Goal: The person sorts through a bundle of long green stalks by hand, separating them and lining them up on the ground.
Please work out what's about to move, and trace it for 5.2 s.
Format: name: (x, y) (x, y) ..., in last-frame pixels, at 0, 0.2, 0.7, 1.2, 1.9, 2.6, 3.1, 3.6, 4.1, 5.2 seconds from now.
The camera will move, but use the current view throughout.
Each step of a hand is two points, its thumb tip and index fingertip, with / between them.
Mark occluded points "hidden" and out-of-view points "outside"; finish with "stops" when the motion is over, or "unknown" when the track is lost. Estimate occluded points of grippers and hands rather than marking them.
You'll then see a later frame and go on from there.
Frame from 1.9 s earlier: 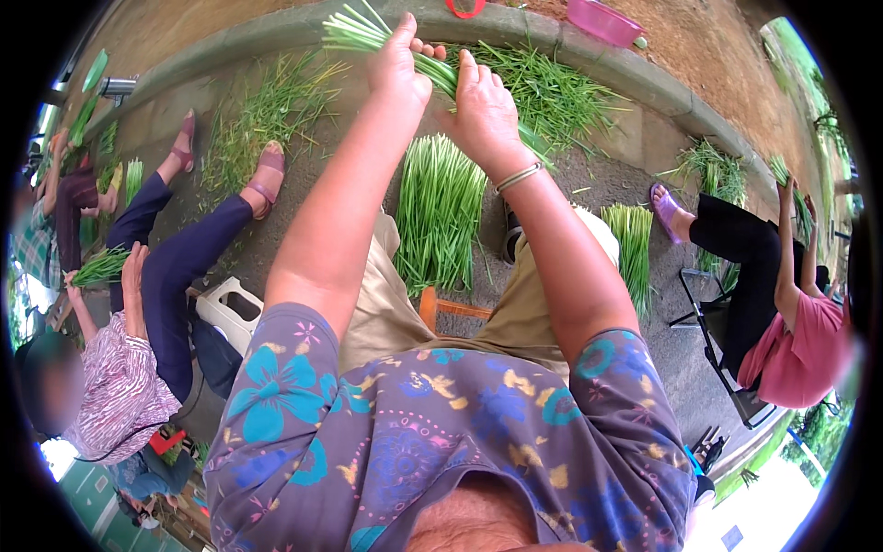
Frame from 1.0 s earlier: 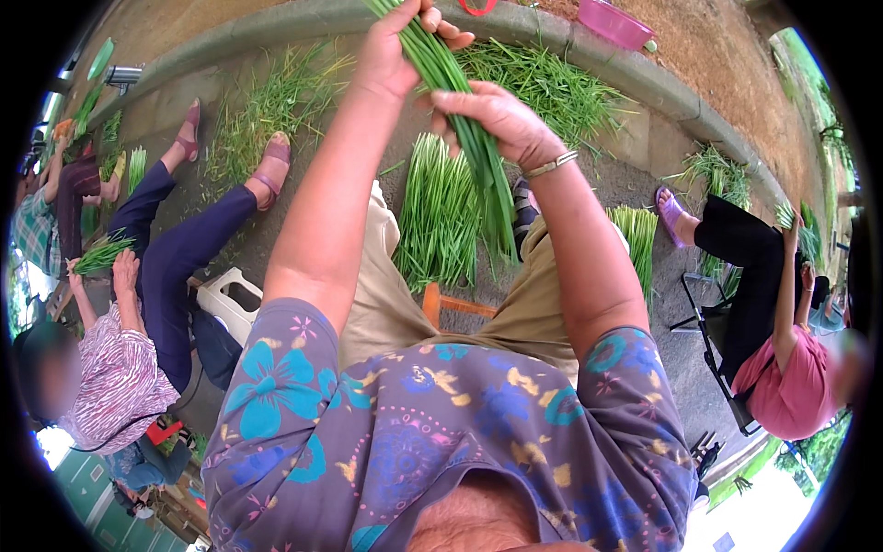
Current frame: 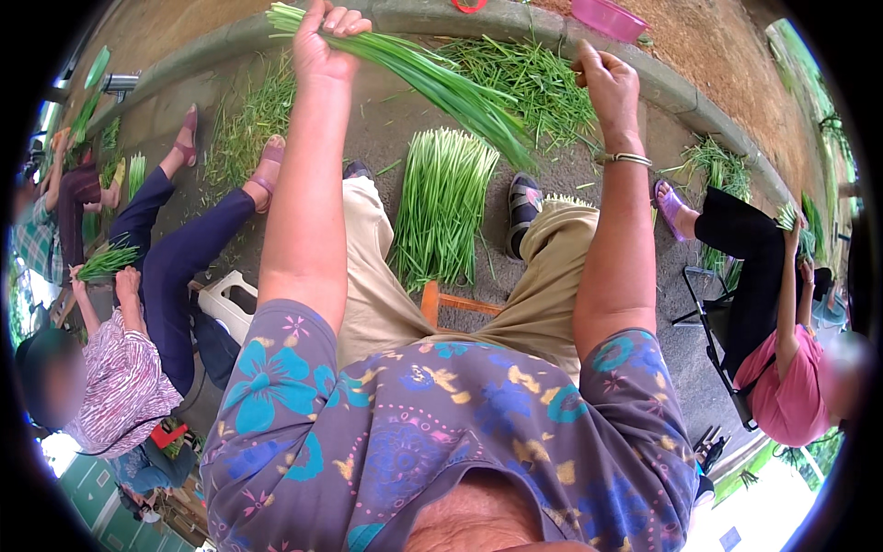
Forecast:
bundle of long green stalks: (418, 69) (423, 71) (425, 80) (428, 85) (439, 92) (442, 97) (443, 93) (437, 91) (433, 89) (418, 61)
left hand: outside/(318, 14) outside/(328, 10) outside/(353, 4) outside outside outside outside (403, 0)/outside (428, 13)/(443, 7) outside
right hand: (573, 56)/(580, 51) (518, 64)/(517, 53) (479, 77)/(479, 80) (588, 45)/(578, 47) (472, 82)/(473, 79) (471, 74)/(469, 81) (484, 63)/(478, 67) (517, 50)/(503, 53) (497, 48)/(486, 54) (568, 44)/(568, 38)

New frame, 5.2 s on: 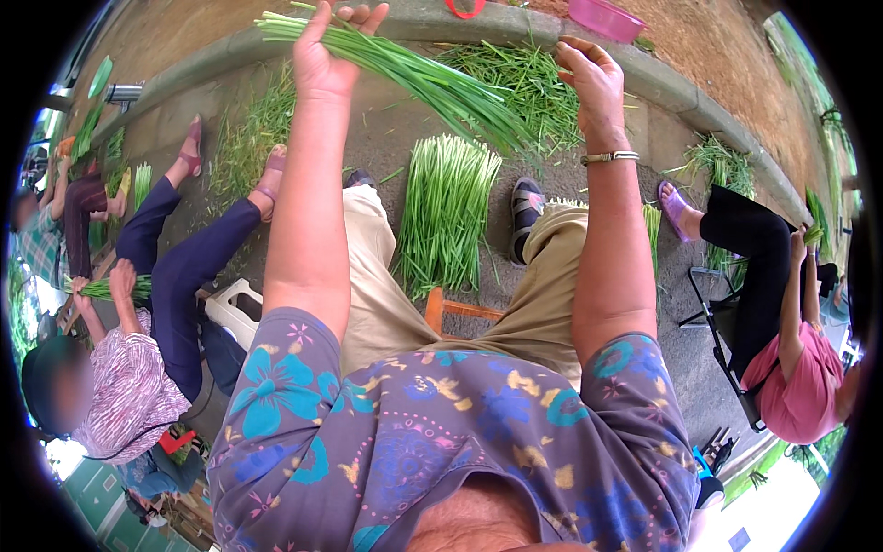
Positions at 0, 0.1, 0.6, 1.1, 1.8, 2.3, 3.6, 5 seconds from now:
bundle of long green stalks: (411, 70) (403, 72) (449, 107) (470, 126) (418, 96) (393, 79) (393, 58) (409, 50)
left hand: (326, 1)/outside (316, 11)/outside (457, 47)/(484, 40) (509, 99)/(523, 99) (340, 15)/(350, 16) (296, 33)/(301, 34) (295, 35)/(305, 37) (296, 47)/(308, 45)
right hand: (561, 46)/(561, 41) (552, 41)/(551, 38) (536, 42)/(529, 38) (501, 58)/(495, 62) (537, 56)/(538, 50) (518, 72)/(515, 73) (437, 87)/(436, 90) (410, 103)/(404, 105)

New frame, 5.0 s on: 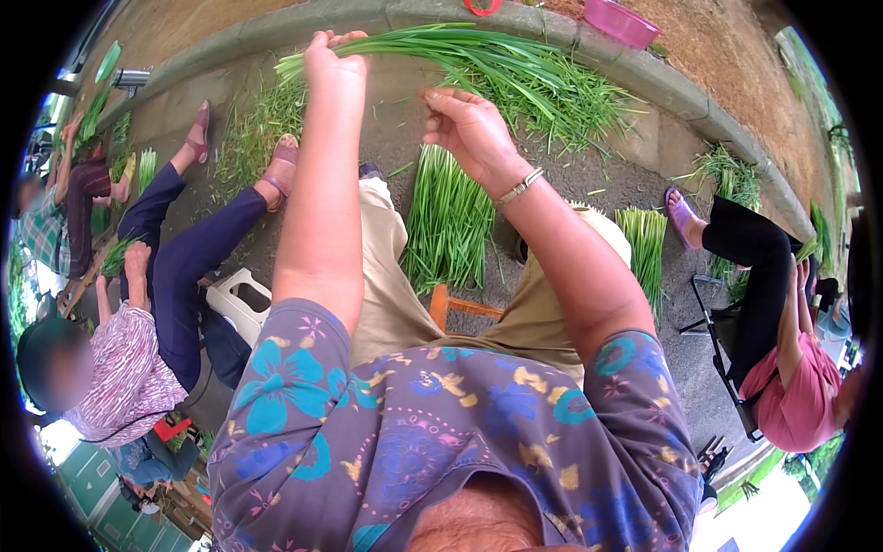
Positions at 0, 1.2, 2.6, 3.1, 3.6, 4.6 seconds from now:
bundle of long green stalks: (428, 44) (425, 53) (432, 70) (461, 82) (466, 113) (461, 99)
left hand: (314, 34)/(326, 33) (324, 32)/(334, 34) (357, 18)/(359, 27) (420, 4)/(437, 18) (423, 6)/(441, 18) (412, 0)/(426, 10)
right hand: (430, 95)/(423, 97) (421, 95)/(412, 103) (466, 95)/(503, 29) (444, 97)/(454, 108) (444, 86)/(434, 103) (471, 106)/(474, 97)

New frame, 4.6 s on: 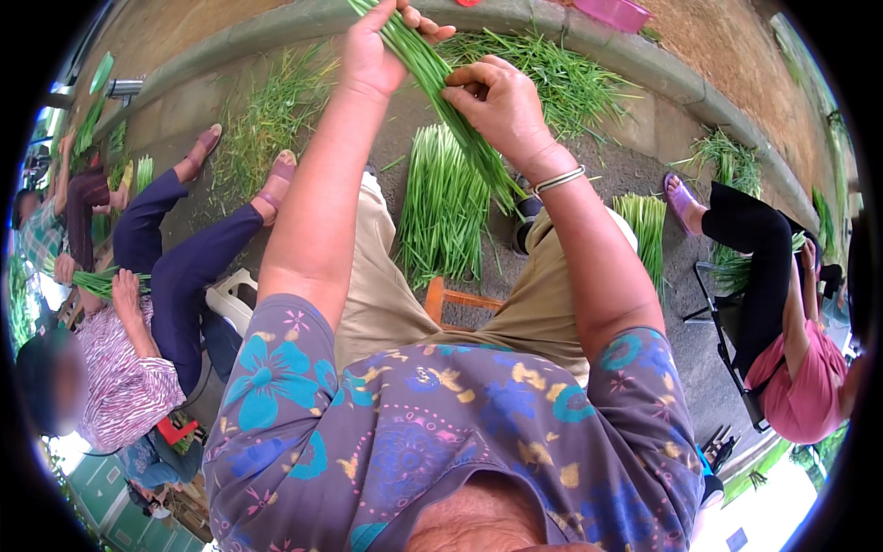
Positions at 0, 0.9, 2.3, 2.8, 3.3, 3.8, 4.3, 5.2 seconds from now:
bundle of long green stalks: (441, 88) (442, 90) (415, 83) (412, 66) (412, 66) (414, 73) (405, 67) (409, 65)
left hand: outside/(402, 2) outside/(413, 0) (322, 1)/(336, 10) (322, 5)/(333, 13) (322, 6)/(327, 16) (343, 3)/(345, 15) (329, 5)/(334, 21) (301, 0)/(311, 16)
right hand: (451, 95)/(455, 85) (461, 86)/(467, 83) (562, 49)/(572, 33) (587, 32)/(595, 25) (531, 42)/(535, 37) (438, 94)/(447, 91) (431, 86)/(438, 86) (570, 30)/(574, 31)

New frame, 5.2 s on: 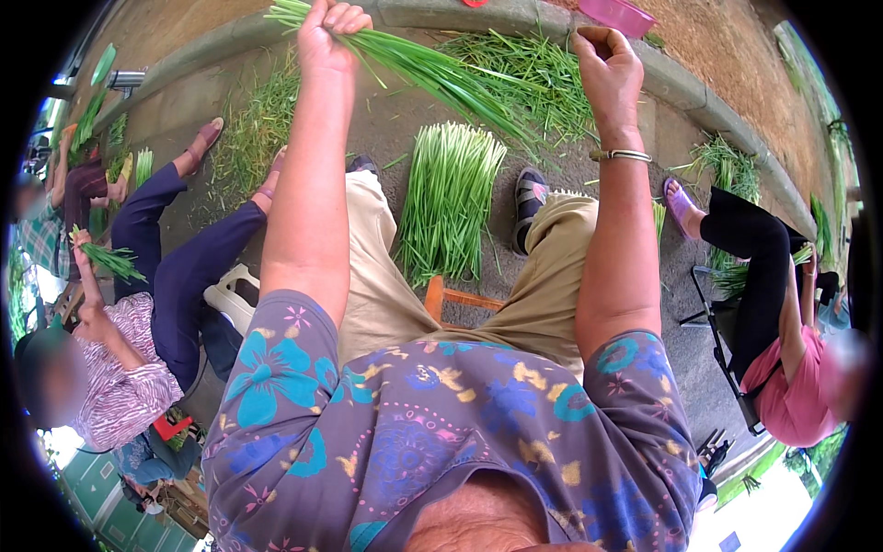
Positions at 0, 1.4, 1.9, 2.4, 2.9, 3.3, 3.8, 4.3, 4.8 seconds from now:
bundle of long green stalks: (417, 63) (405, 75) (438, 96) (433, 102) (423, 107) (416, 89) (383, 67) (388, 49) (389, 47)
left hand: outside/(321, 10) outside (430, 7)/(430, 24) (432, 7)/(429, 24) (422, 8)/(422, 18) outside/(357, 10) (280, 4)/(285, 21) (271, 17)/(281, 32) (274, 16)/(283, 31)
right hand: (578, 34)/(582, 35) (484, 78)/(482, 62) (460, 73)/(461, 75) (476, 60)/(469, 74) (469, 73)/(465, 67) (473, 66)/(459, 73) (523, 50)/(523, 47) (509, 94)/(513, 86) (479, 80)/(480, 78)

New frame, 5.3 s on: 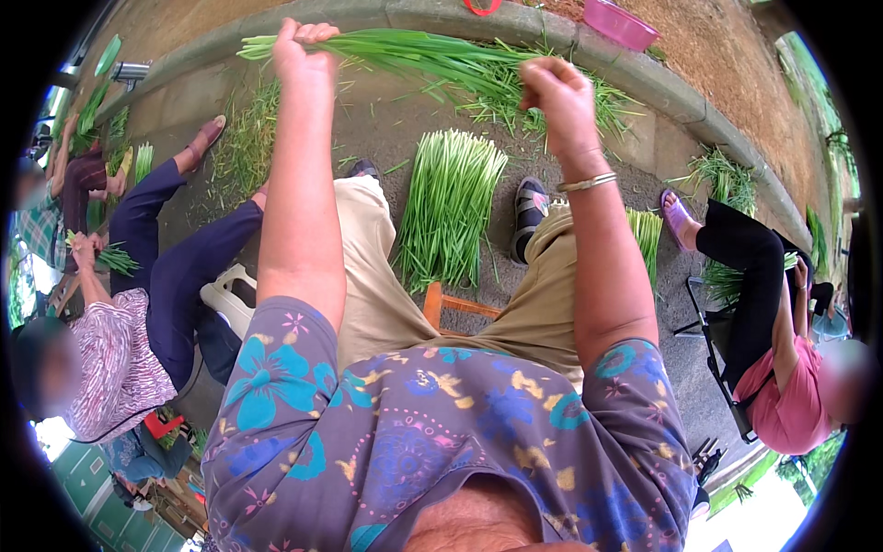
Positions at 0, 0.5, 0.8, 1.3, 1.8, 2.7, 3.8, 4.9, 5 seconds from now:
bundle of long green stalks: (403, 50) (393, 29) (394, 29) (408, 44) (402, 38) (417, 47) (401, 49) (379, 192) (379, 195)
left hand: (282, 19)/(292, 33) (259, 41)/(268, 51) (267, 36)/(272, 48) (278, 25)/(281, 47) (272, 29)/(278, 47) (284, 21)/(290, 38) (262, 29)/(272, 45) (231, 144)/(246, 154) (234, 146)/(248, 154)
right hand: (525, 67)/(521, 69) (536, 93)/(543, 79) (463, 106)/(462, 104) (541, 56)/(530, 62) (603, 60)/(612, 65) (517, 86)/(516, 74) (628, 60)/(628, 57) (536, 312)/(542, 304) (534, 317)/(540, 309)

